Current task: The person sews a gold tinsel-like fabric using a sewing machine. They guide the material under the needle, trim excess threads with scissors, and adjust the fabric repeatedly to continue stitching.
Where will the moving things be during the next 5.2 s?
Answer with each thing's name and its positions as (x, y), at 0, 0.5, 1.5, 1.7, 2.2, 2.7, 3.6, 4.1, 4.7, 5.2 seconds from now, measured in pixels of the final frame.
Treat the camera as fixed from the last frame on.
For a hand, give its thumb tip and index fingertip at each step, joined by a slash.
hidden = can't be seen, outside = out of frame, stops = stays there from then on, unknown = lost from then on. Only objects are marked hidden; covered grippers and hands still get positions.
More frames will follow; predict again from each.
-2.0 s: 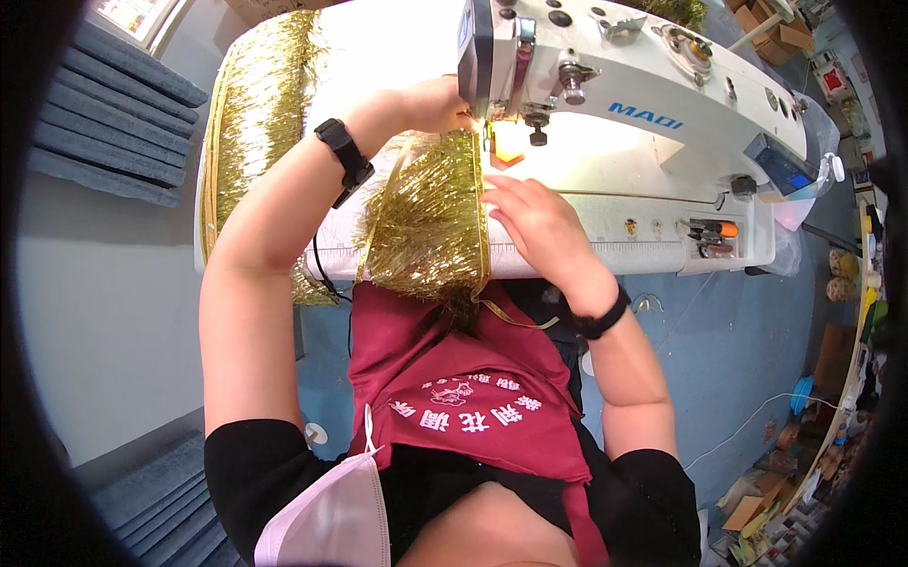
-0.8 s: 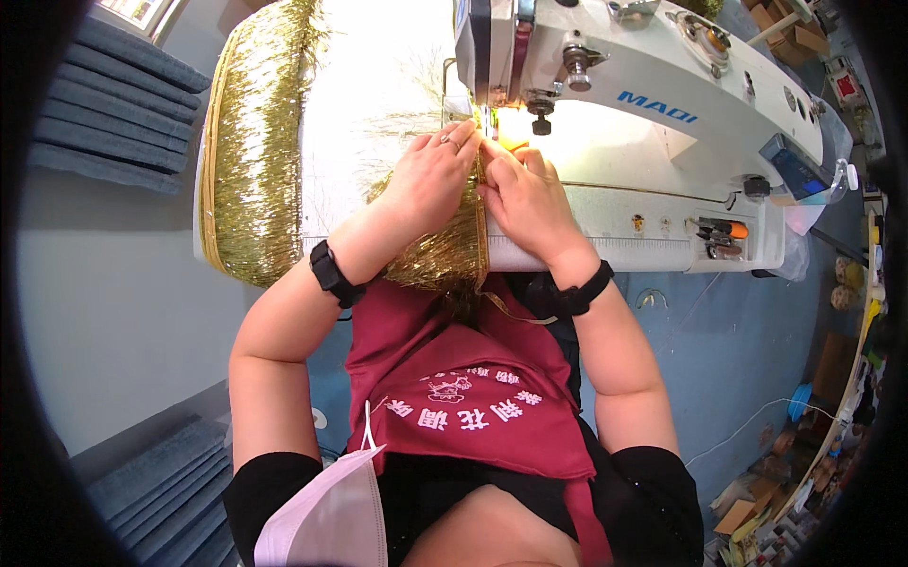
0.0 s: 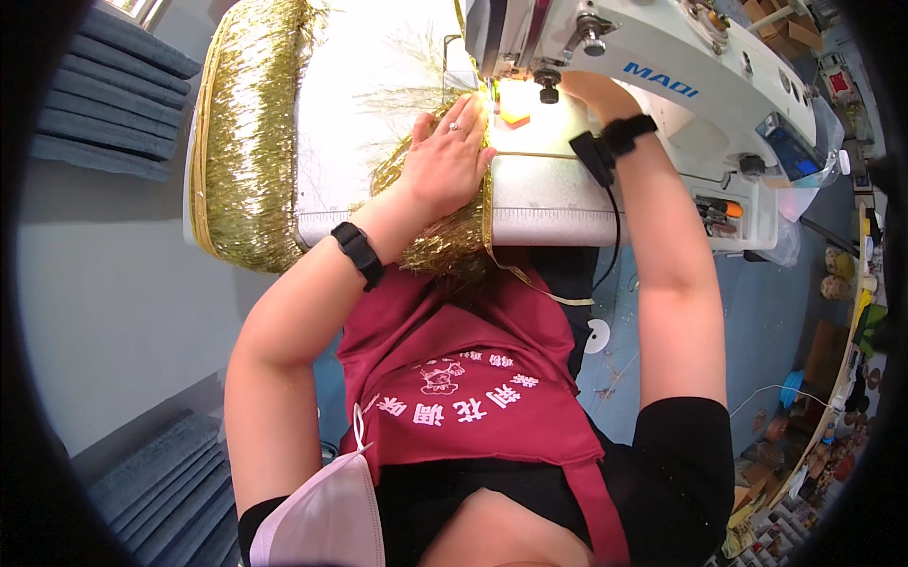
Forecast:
left hand: (488, 151)/(476, 112) (494, 157)/(485, 117) (502, 172)/(495, 126) (501, 172)/(495, 125) (498, 167)/(493, 120) (500, 160)/(492, 117) (500, 161)/(490, 115) (497, 158)/(489, 124) (497, 155)/(491, 126) (499, 149)/(492, 124)
right hand: (549, 60)/(554, 61) (560, 89)/(568, 89) (564, 95)/(570, 95) (565, 95)/(571, 95) (566, 95)/(571, 94) (568, 95)/(571, 95) (571, 93)/(572, 92) (563, 85)/(560, 81) (511, 209)/(496, 196) (512, 203)/(496, 189)

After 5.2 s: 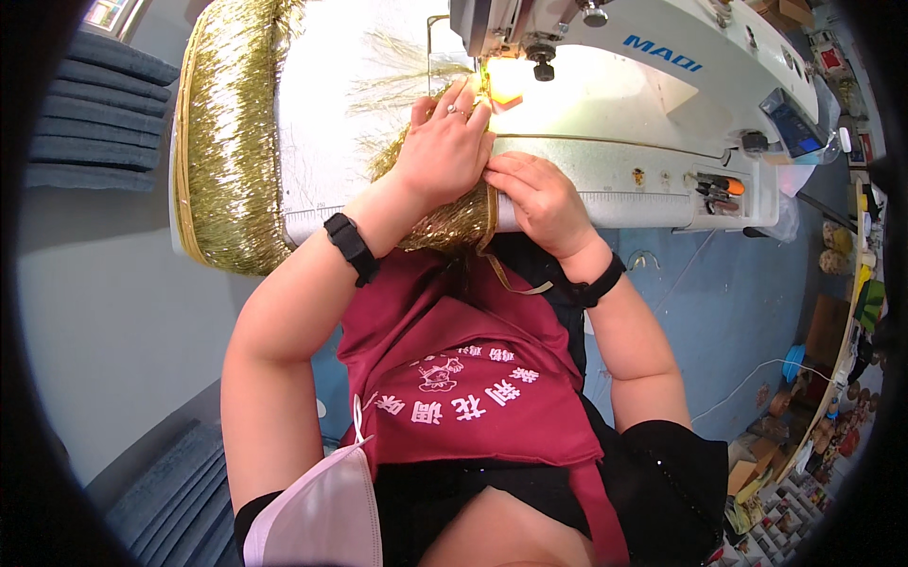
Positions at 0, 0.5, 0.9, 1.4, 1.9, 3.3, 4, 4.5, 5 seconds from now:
gold tinsel fringe strip: (451, 220) (449, 214) (444, 206) (452, 192) (427, 157) (457, 171) (427, 151) (428, 161) (434, 153)
narrow gold ribbon: (492, 207) (492, 204) (488, 201) (507, 164) (553, 171) (448, 214) (483, 157) (486, 174) (486, 176)
left hand: (490, 134)/(481, 108) (491, 125)/(482, 99) (488, 117)/(478, 92) (452, 130)/(478, 98) (463, 157)/(487, 124) (446, 141)/(457, 119) (488, 236)/(506, 206) (509, 282)/(519, 242) (508, 287)/(515, 243)
right hand: (507, 190)/(489, 175) (507, 181)/(491, 167) (490, 185)/(497, 164) (506, 196)/(510, 187) (550, 220)/(557, 219) (484, 285)/(474, 278) (490, 236)/(487, 210) (496, 252)/(495, 229) (496, 253)/(496, 231)

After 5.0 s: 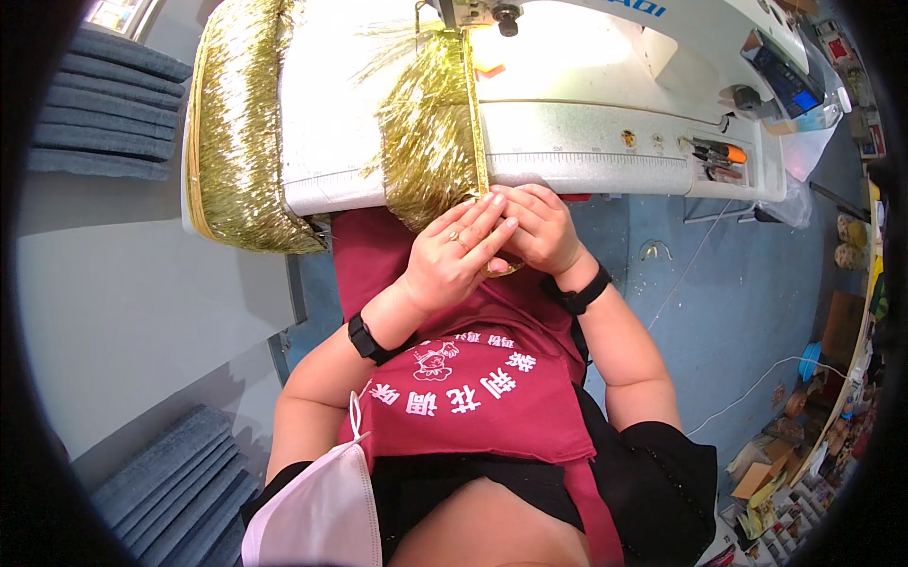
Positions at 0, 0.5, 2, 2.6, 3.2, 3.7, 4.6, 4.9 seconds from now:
gold tinsel fringe strip: (428, 135) (435, 125) (439, 120) (439, 124) (439, 127) (439, 126) (433, 122) (411, 111)
left hand: (509, 265)/(513, 217) (507, 272)/(510, 224) (506, 271)/(511, 224) (506, 271)/(511, 224) (509, 272)/(511, 225) (509, 271)/(512, 225) outside outside

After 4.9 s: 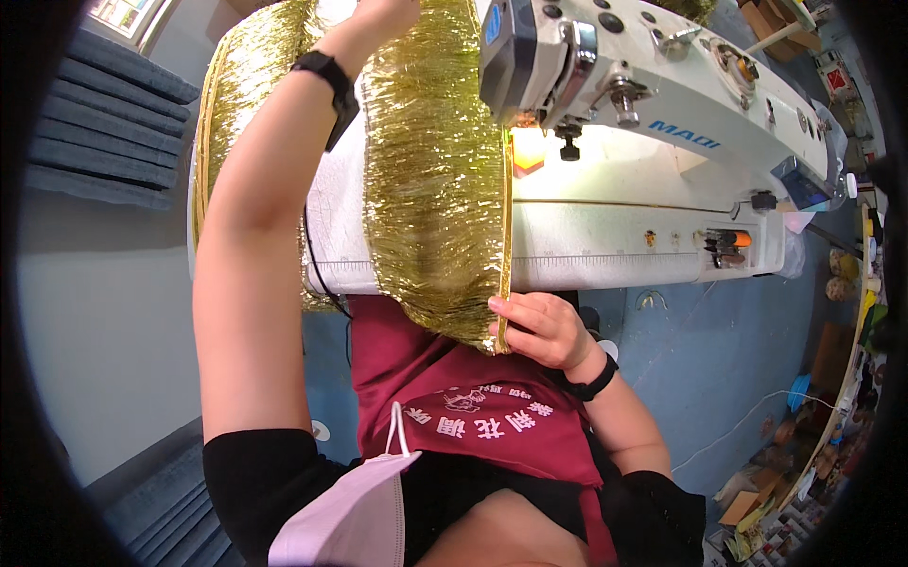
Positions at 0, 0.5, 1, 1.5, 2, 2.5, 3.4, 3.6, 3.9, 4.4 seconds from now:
gold tinsel fringe strip: (437, 184) (439, 170) (444, 170) (441, 174) (445, 183) (447, 200) stops
narrow gold ribbon: (506, 248) (504, 215) (501, 217) (506, 223) (511, 224) (515, 240) stops
left hand: (408, 2)/outside (476, 295)/(518, 282) (491, 316)/(488, 303) (511, 312)/(501, 296) (514, 314)/(530, 293) (533, 347)/(543, 314) (529, 354)/(539, 319) stops
right hand: (501, 332)/(509, 330) (500, 330)/(500, 325) (432, 294)/(427, 269) (549, 292)/(550, 285) (515, 275)/(519, 246) (522, 307)/(524, 291) (520, 314)/(521, 297) (520, 315)/(522, 299) unknown

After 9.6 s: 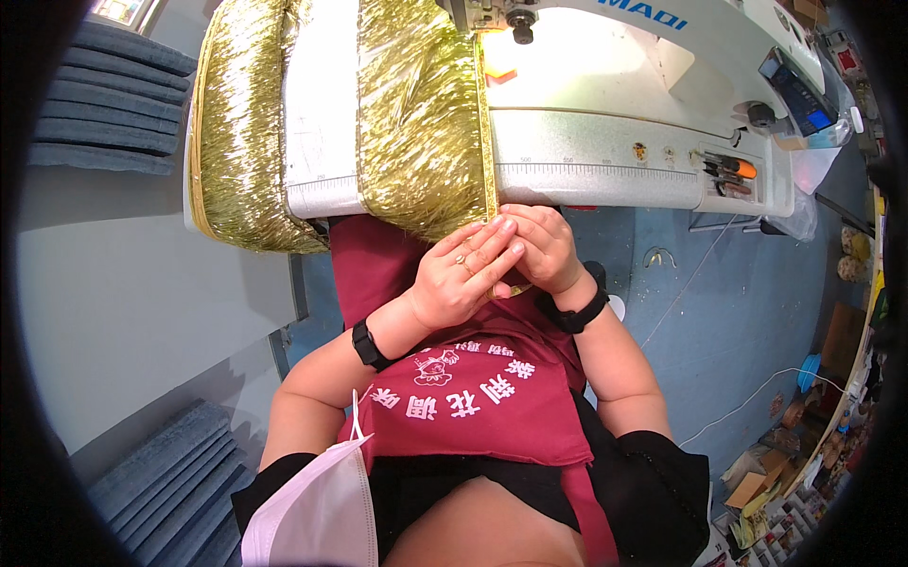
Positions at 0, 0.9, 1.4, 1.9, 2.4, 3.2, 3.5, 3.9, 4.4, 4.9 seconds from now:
gold tinsel fringe strip: (423, 120) (425, 121) (419, 114) (416, 105) (417, 107) (415, 84) (411, 62) (407, 41) (402, 25) (397, 21)
narrow gold ribbon: (488, 159) (489, 159) (487, 147) (485, 133) (487, 137) (492, 171) (490, 164) (500, 158) (490, 141) (485, 121)
right hand: (503, 244)/(502, 227) (506, 242)/(502, 224) (505, 214)/(502, 200) (497, 199)/(495, 183) (497, 208)/(499, 195) (503, 190)/(509, 174) (497, 195)/(502, 168) (503, 178)/(500, 160) (501, 174)/(494, 168) (496, 178)/(492, 168)

